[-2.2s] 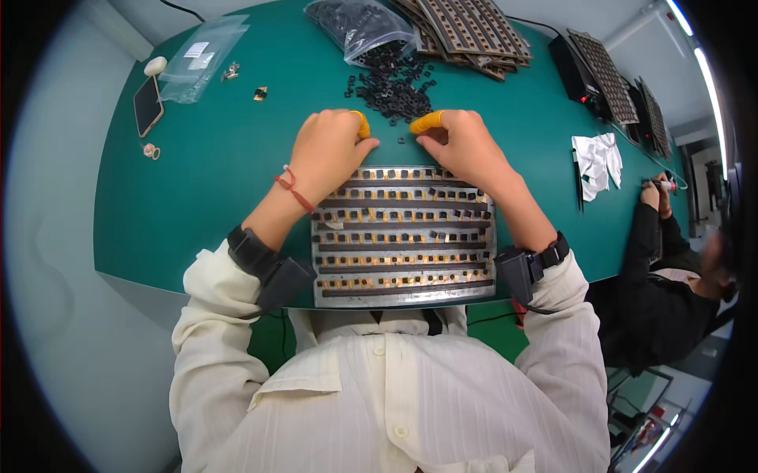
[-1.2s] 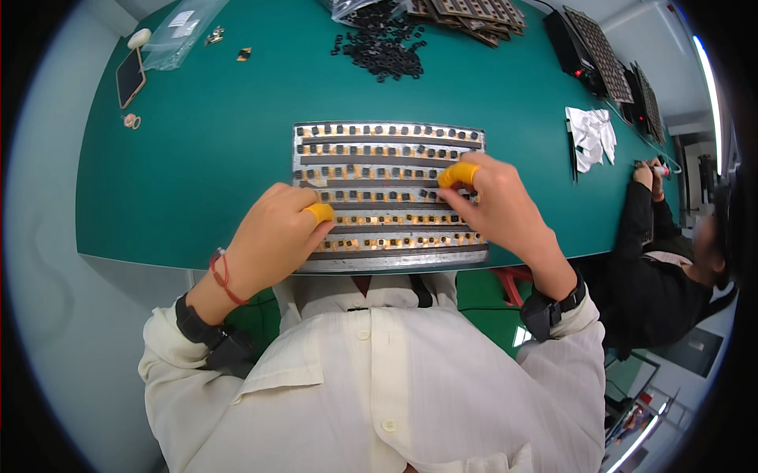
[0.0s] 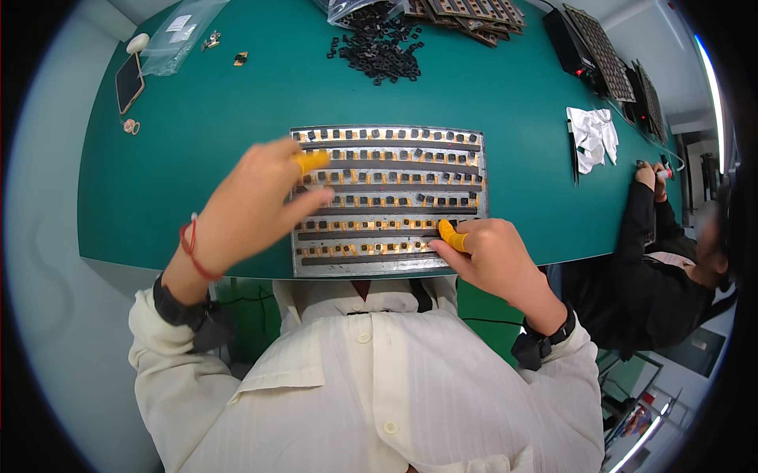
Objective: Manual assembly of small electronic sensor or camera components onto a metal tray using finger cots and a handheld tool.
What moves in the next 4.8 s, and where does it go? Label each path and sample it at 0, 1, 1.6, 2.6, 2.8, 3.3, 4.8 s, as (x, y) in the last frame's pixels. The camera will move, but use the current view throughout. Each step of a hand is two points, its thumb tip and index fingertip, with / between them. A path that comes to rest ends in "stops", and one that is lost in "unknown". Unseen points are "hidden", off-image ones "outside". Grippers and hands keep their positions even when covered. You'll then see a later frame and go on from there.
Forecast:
small black square component: hidden hidden hidden (376, 100) (375, 104) (370, 104) (419, 237)
left hand: (327, 197)/(318, 169) (315, 87)/(318, 80) (337, 98)/(329, 92) (314, 96)/(306, 92) (315, 97)/(306, 93) (313, 123)/(308, 115) (317, 108)/(310, 89)
right hand: (436, 247)/(466, 251) (431, 75)/(433, 65) (410, 82)/(411, 68) (388, 102)/(389, 91) (383, 107)/(382, 95) (377, 107)/(383, 100) (421, 242)/(454, 250)

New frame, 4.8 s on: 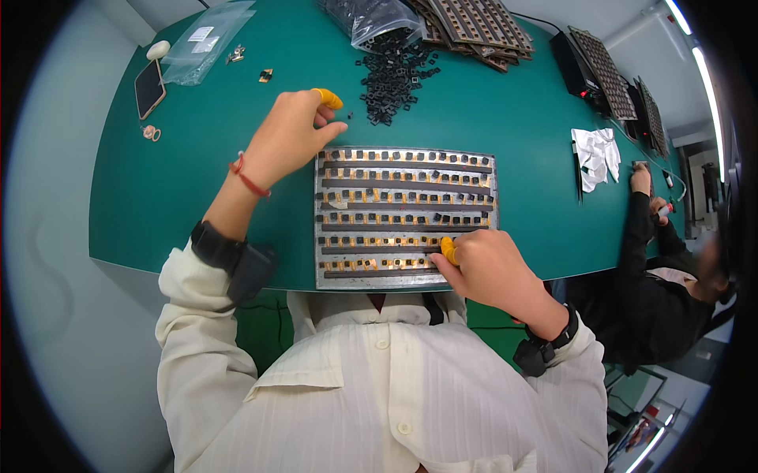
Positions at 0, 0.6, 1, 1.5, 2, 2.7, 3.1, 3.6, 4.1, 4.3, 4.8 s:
small black square component: (349, 116) (349, 116) (359, 116) (348, 120) (378, 225) (378, 264) hidden hidden hidden hidden hidden
small black square component: hidden hidden (402, 121) (403, 124) (408, 139) (430, 242) (427, 258) hidden hidden hidden hidden
small black square component: hidden hidden hidden hidden hidden hidden hidden hidden (402, 130) (401, 127) (413, 142)
left hand: (345, 128)/(339, 109) (338, 134)/(341, 116) (359, 133)/(351, 124) (345, 131)/(337, 124) (373, 230)/(368, 220) (374, 272)/(350, 265) (367, 140)/(357, 132) (365, 132)/(356, 124) (339, 130)/(332, 123) (340, 134)/(333, 126) (387, 245)/(382, 237)
right hand: (438, 258)/(467, 266) (395, 128)/(405, 121) (409, 125)/(411, 119) (409, 133)/(416, 126) (414, 142)/(418, 134) (436, 252)/(447, 244) (427, 262)/(458, 266) (410, 122)/(415, 115) (420, 121)/(420, 112) (407, 131)/(412, 123) (421, 148)/(425, 141)

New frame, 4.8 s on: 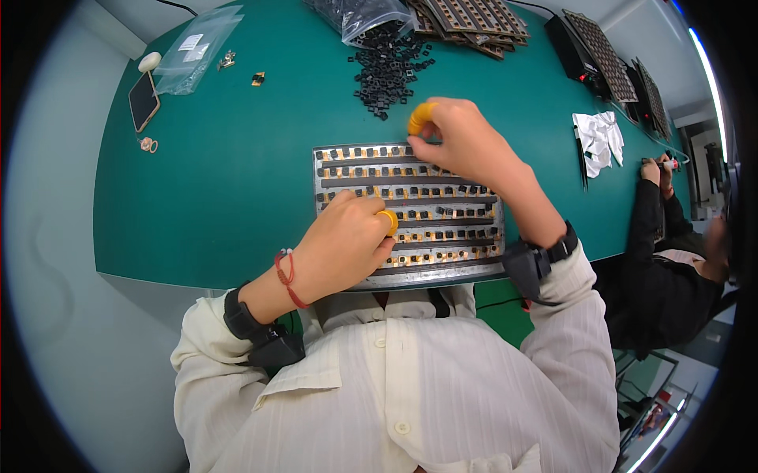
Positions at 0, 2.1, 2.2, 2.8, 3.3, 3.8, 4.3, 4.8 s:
small black square component: hidden (399, 123) (399, 123) (395, 120) (422, 235) hidden hidden hidden
left hand: (390, 243)/(384, 234) (356, 127)/(348, 115) (357, 126)/(349, 115) (380, 181)/(373, 173) (404, 249)/(393, 242) (394, 267)/(377, 263) (374, 114)/(361, 102) (347, 110)/(339, 105)
right hand: (419, 142)/(423, 135) (419, 112)/(417, 103) (422, 113)/(420, 105) (400, 124)/(407, 116) (428, 240)/(440, 232) (416, 258)/(435, 259) (419, 197)/(432, 195) (383, 119)/(385, 112)

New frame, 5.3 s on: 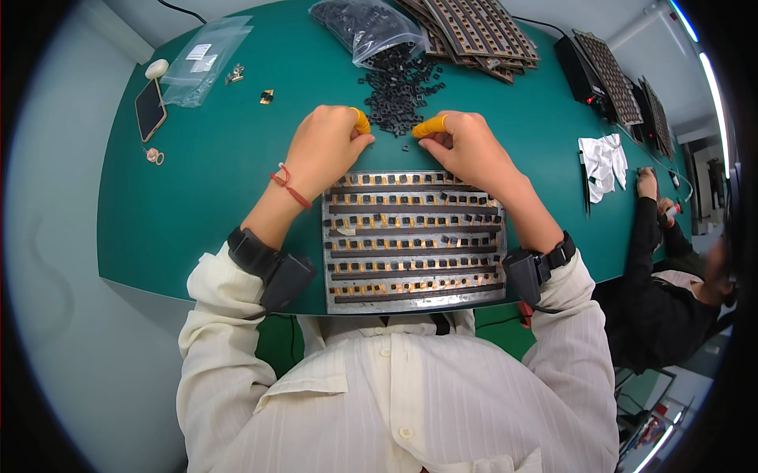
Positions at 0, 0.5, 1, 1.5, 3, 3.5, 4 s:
small black square component: (371, 134) (395, 212) (340, 278) (330, 294) hidden hidden hidden
small black square component: (405, 148) (400, 142) (502, 221) (499, 277) hidden hidden hidden
left hand: (368, 138)/(361, 130) (391, 215)/(385, 205) (335, 285)/(332, 274) (330, 307)/(314, 305) unknown
right hand: (424, 142)/(424, 134) (404, 147)/(409, 138) (504, 224)/(509, 213) (505, 284)/(510, 275) (522, 240)/(524, 233) (523, 237)/(525, 231) (521, 235)/(524, 226)

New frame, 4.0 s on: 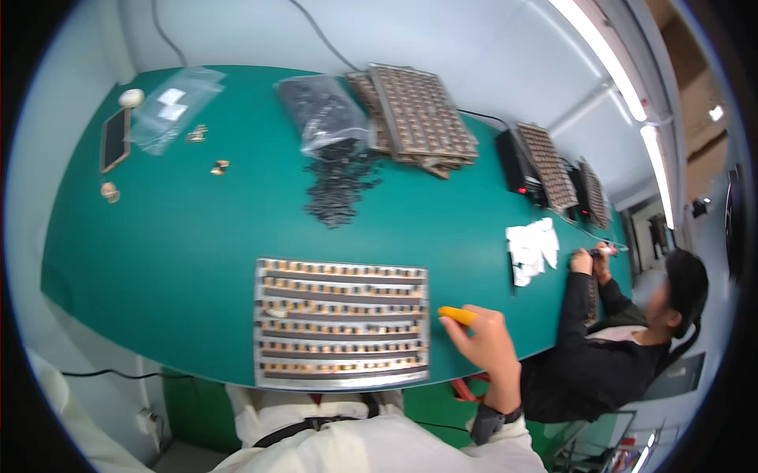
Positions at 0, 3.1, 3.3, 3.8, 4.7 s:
small black square component: hidden hidden (290, 232) (292, 229) (280, 362)
small black square component: hidden hidden (348, 232) (362, 234) (372, 261)
right hand: (445, 320)/(448, 313) (355, 225)/(365, 215) (350, 236)/(358, 230) (381, 233)/(383, 227) (378, 266)/(382, 261)

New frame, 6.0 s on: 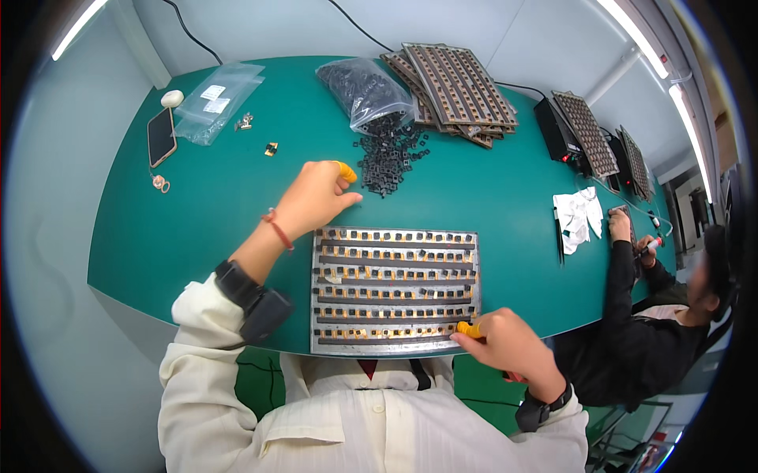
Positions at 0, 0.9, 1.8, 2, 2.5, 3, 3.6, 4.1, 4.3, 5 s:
small black square component: hidden hidden (343, 204) (347, 204) (338, 284) (345, 334) (343, 351) hidden hidden hidden
small black square component: hidden hidden (397, 204) (396, 213) (399, 212) (423, 235) (446, 329) hidden hidden hidden
left hand: (356, 196)/(349, 180) (357, 196)/(351, 187) (337, 206)/(333, 195) (345, 207)/(336, 202) (334, 287)/(330, 279) (342, 338)/(337, 334) (351, 363)/(323, 353) (357, 185)/(350, 174) (361, 194)/(352, 187) (342, 200)/(340, 189)
right hand: (458, 335)/(481, 341) (397, 211)/(403, 204) (403, 210)/(407, 205) (412, 208)/(414, 199) (402, 212)/(410, 210) (429, 242)/(433, 233) (452, 336)/(457, 326) (448, 337)/(474, 341) (441, 266)/(447, 258) (402, 214)/(405, 203)

